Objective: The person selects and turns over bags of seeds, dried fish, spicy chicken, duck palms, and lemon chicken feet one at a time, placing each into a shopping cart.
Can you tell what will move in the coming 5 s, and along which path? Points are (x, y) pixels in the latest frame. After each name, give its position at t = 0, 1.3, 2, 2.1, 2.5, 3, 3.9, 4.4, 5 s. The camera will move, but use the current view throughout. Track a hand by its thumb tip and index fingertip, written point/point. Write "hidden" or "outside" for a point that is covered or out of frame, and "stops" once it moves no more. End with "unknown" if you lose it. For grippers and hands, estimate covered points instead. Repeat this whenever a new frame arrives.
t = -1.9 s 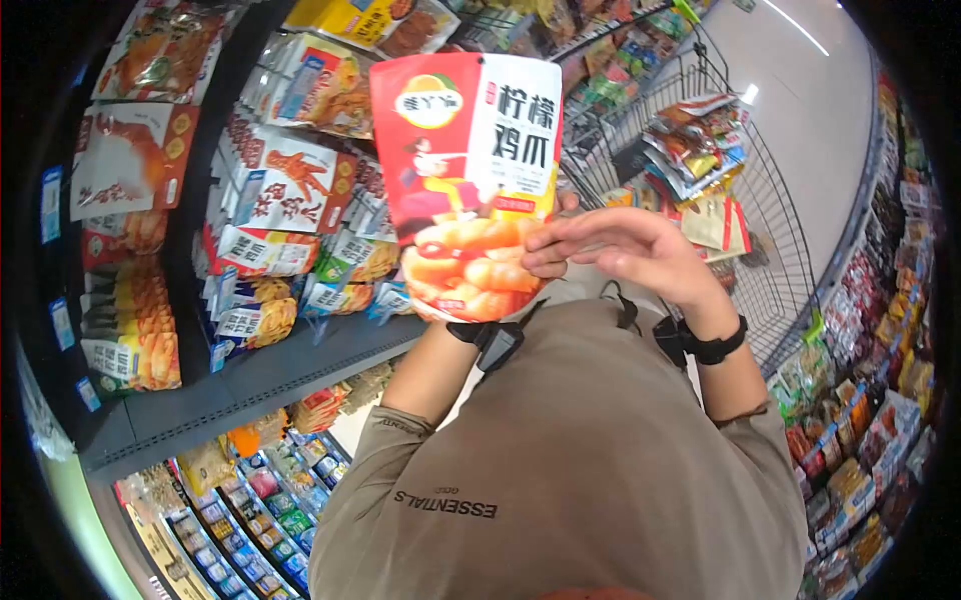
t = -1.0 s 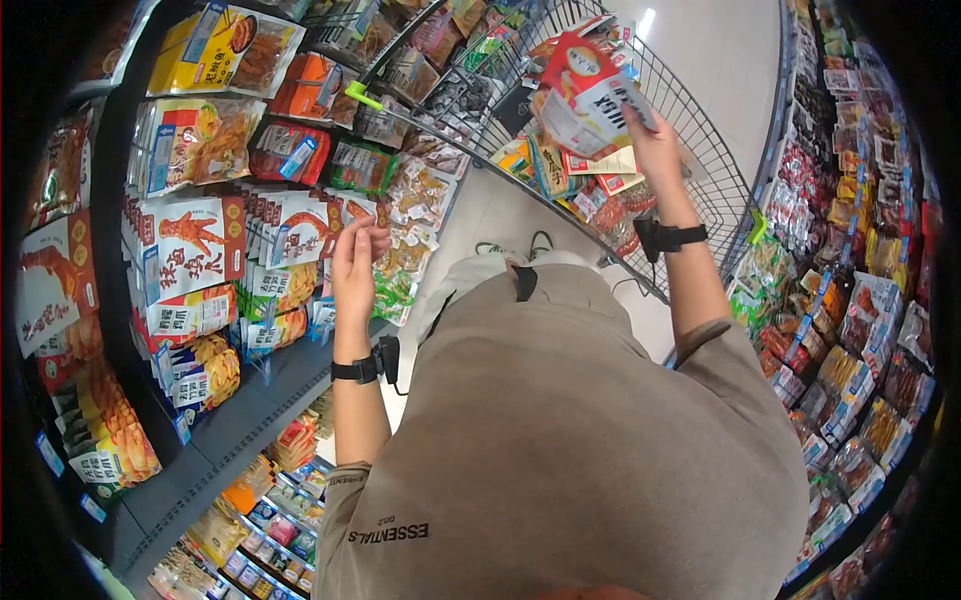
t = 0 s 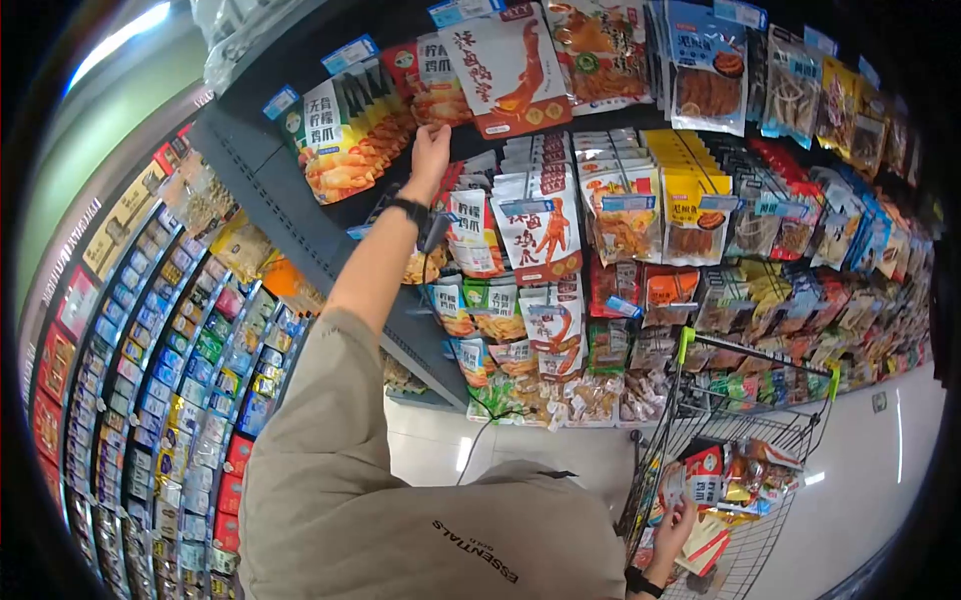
green boneless lemon chicken feet pouch: (330, 144) (288, 141) (495, 246) (609, 310) (753, 412) (709, 408) (748, 518) (703, 518) (734, 546)
left hand: (447, 127)/(435, 129) (285, 187)/(269, 159) (446, 299)/(450, 263) (544, 347)/(554, 310) (668, 434)/(678, 362) (681, 430)/(690, 402) (646, 426)/(653, 413) (637, 426)/(644, 422) (629, 422)/(631, 417)
right hand: (672, 511)/(684, 499) (641, 515)/(651, 505) (648, 491)/(657, 477) (667, 464)/(673, 440) (716, 446)/(726, 427) (711, 456)/(721, 434) (746, 533)/(749, 528) (706, 526)/(703, 529) (739, 561)/(736, 559)

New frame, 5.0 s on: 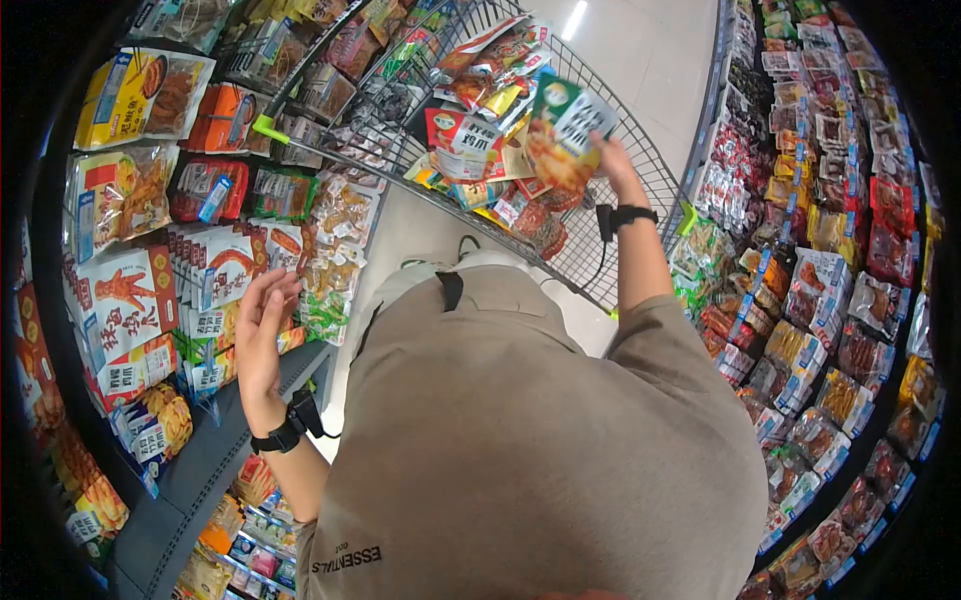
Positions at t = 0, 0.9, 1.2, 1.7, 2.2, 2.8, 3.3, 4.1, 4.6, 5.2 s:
green boneless lemon chicken feet pouch: (93, 517) (93, 517) (93, 521) (97, 532) (122, 562) (164, 480) (159, 471) (170, 475) (183, 464) (422, 338)
left hand: (278, 289)/(283, 271) (119, 482)/(123, 479) (113, 511)/(131, 516) (109, 525)/(106, 521) (141, 563)/(127, 551) (212, 490)/(185, 458) (187, 478)/(172, 446) (210, 497)/(183, 459) (209, 465)/(204, 446) (243, 394)/(247, 369)
right hand: (592, 135)/(588, 135) (492, 213)/(494, 211) (489, 212)/(492, 207) (460, 244)/(463, 253) (441, 291)/(447, 288) (214, 477)/(205, 450) (233, 495)/(189, 482) (222, 486)/(209, 470) (235, 477)/(227, 455) (455, 345)/(458, 326)

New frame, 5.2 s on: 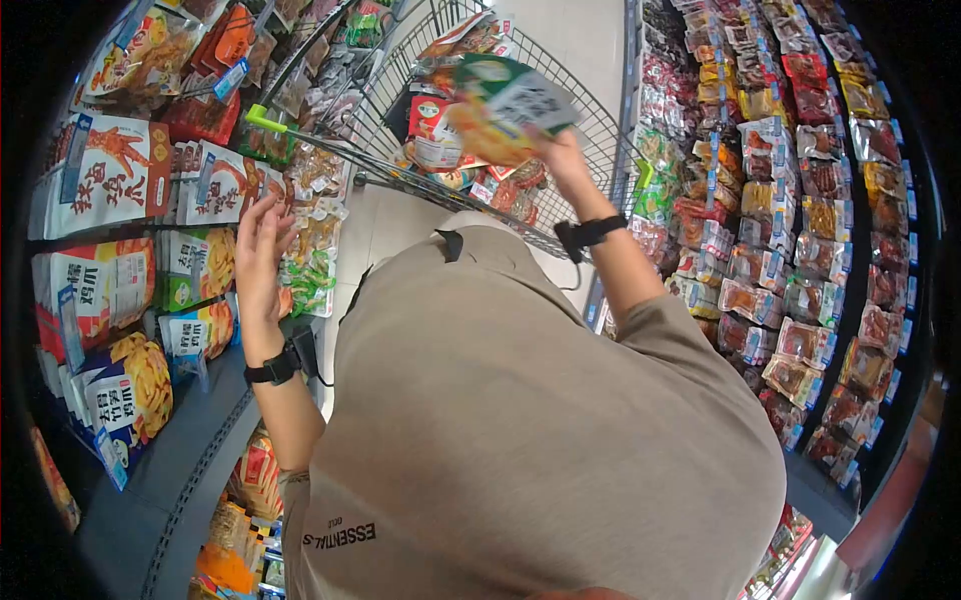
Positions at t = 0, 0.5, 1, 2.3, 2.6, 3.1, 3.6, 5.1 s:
green boneless lemon chicken feet pouch: (503, 109) (536, 124) (528, 97) stops
green boneless lemon chicken feet pouch: hidden hidden hidden hidden hidden hidden (327, 74) (453, 59)
green boneless lemon chicken feet pouch: hidden hidden hidden hidden hidden hidden (217, 61) (219, 164)
left hand: (270, 214)/(273, 198) (277, 233)/(277, 225) (194, 313)/(181, 316) unknown
right hand: (526, 128)/(521, 121) (561, 133)/(559, 135) (522, 154)/(520, 145) (468, 151)/(467, 153) (462, 160)/(461, 161) (428, 142)/(422, 140) (366, 67)/(362, 25) (481, 21)/(467, 2)

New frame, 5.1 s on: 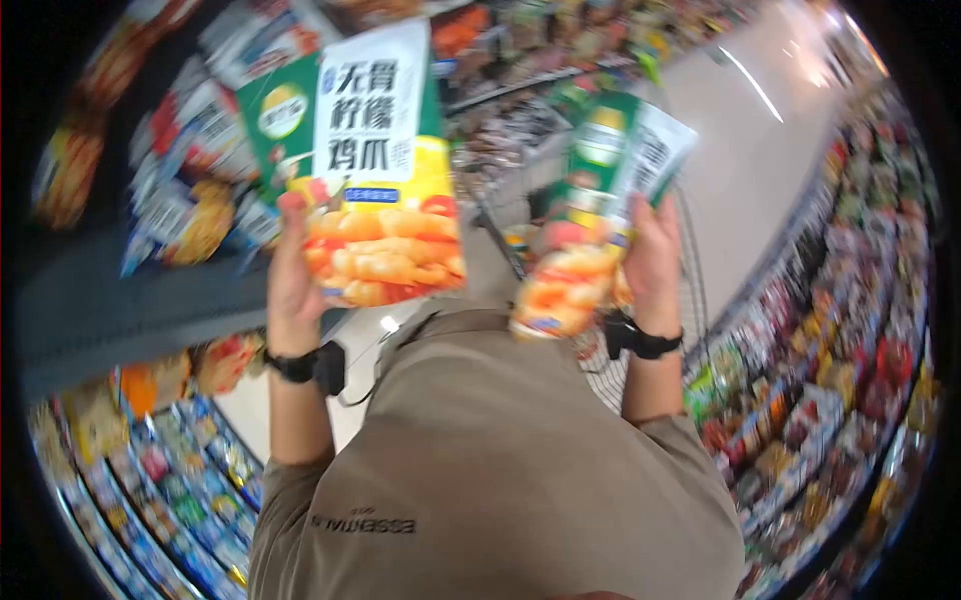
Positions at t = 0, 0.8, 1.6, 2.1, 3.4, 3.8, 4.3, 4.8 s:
green boneless lemon chicken feet pouch: (598, 210) (634, 214) (587, 200) hidden (637, 269) (630, 276) stops
green boneless lemon chicken feet pouch: (360, 168) (449, 206) (528, 231) (611, 269) (617, 281) (599, 295) stops
left hand: (297, 205)/(330, 186) (398, 221)/(406, 203) (491, 272)/(492, 235) (529, 252)/(524, 241) (337, 286)/(344, 280) (241, 237)/(241, 229) unknown
right hand: (637, 198)/(640, 170) (652, 194)/(642, 172) (561, 211)/(569, 185) (611, 280)/(608, 258) (615, 290)/(616, 293) (599, 303)/(599, 299) (604, 303)/(610, 297) (621, 306)/(640, 293)

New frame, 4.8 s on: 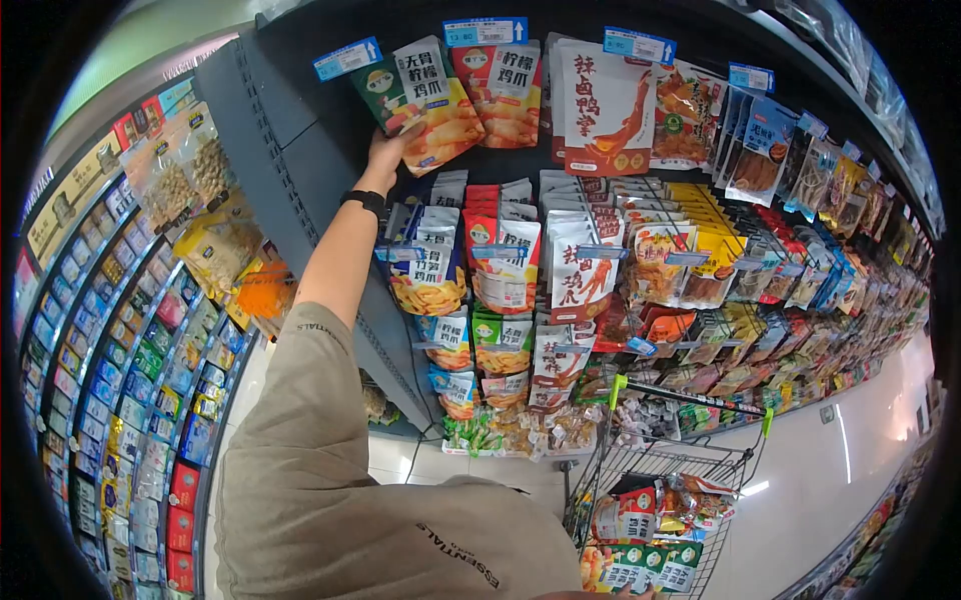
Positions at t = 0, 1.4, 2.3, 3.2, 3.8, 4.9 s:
green boneless lemon chicken feet pouch: (419, 105) (446, 201) (705, 487) (693, 452) (695, 460) (626, 406)
green boneless lemon chicken feet pouch: hidden (474, 178) (556, 321) (511, 278) (518, 285) (576, 399)
left hand: (420, 127)/(409, 117) (422, 236)/(417, 203) (548, 313)/(582, 330) (530, 307)/(526, 319) (533, 314)/(533, 332) (561, 392)/(578, 389)
right hand: (633, 580)/(653, 579) (656, 485)/(673, 467) (676, 483)/(669, 452) (668, 462)/(647, 429) (674, 471)/(645, 430) (592, 433)/(610, 432)

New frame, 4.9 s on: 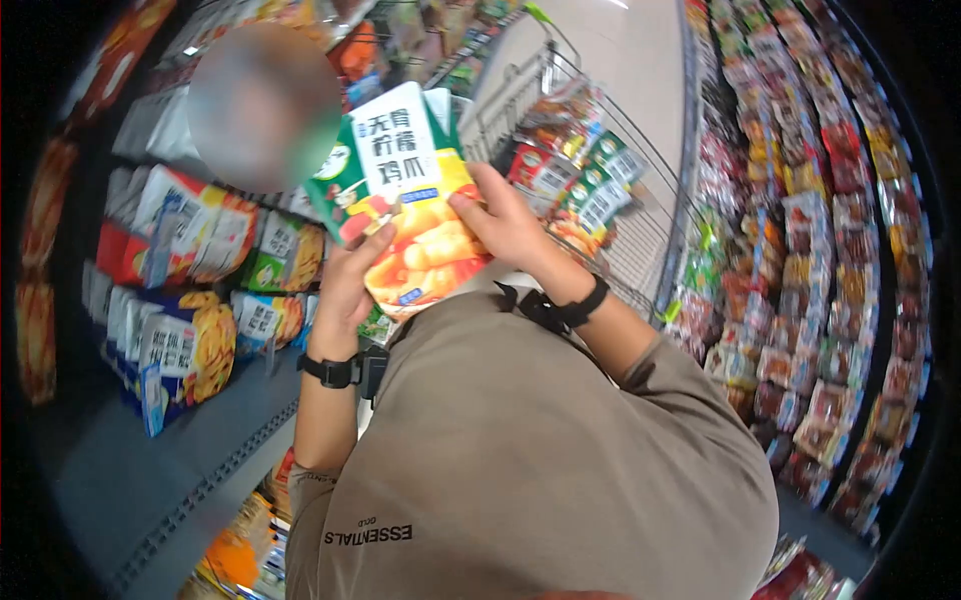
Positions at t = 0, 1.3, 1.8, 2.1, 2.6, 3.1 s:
green boneless lemon chicken feet pouch: (438, 142) (648, 186) (532, 169) hidden hidden hidden
green boneless lemon chicken feet pouch: (398, 202) (620, 190) (523, 187) (531, 194) stops
left hand: (386, 224)/(387, 197) (505, 158)/(493, 158) (427, 246)/(421, 241) (331, 305)/(312, 303) unknown
right hand: (455, 200)/(462, 175) (634, 195)/(633, 192) (543, 197)/(540, 204) (544, 216)/(539, 222) (579, 208)/(579, 206) (580, 233)/(578, 229)

